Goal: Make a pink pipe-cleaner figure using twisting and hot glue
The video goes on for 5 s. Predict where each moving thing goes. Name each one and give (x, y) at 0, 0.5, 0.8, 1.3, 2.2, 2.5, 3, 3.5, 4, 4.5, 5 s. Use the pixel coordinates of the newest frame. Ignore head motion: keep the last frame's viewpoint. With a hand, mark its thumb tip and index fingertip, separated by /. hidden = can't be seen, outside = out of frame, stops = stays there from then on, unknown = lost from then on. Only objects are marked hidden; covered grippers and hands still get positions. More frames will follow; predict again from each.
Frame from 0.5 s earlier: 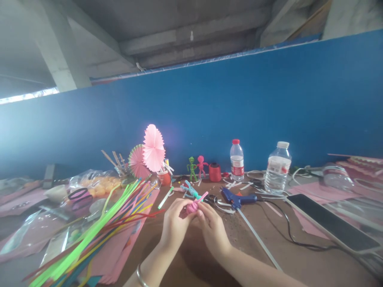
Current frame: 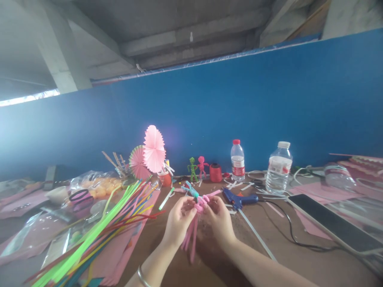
pink pipe-cleaner figure with long strands: (200, 206) (198, 209) (195, 207) (193, 209) (197, 210) (195, 207) (193, 206) (196, 204) (199, 199) (202, 196) (199, 200)
left hand: (197, 209)/(196, 200) (196, 210)/(198, 207) (195, 210)/(194, 207) (193, 207)/(192, 208) (196, 209)/(194, 211) (193, 208)/(190, 207) (195, 209)/(188, 203) (193, 204)/(195, 202) (196, 200)/(196, 202) (191, 190)/(188, 192) (192, 200)/(195, 194)
right hand: (204, 203)/(204, 200) (205, 204)/(204, 201) (200, 207)/(203, 203) (196, 212)/(194, 213) (198, 212)/(196, 216) (203, 207)/(204, 208) (197, 210)/(197, 205) (201, 203)/(201, 205) (201, 198)/(201, 208) (204, 199)/(203, 204) (200, 201)/(200, 210)

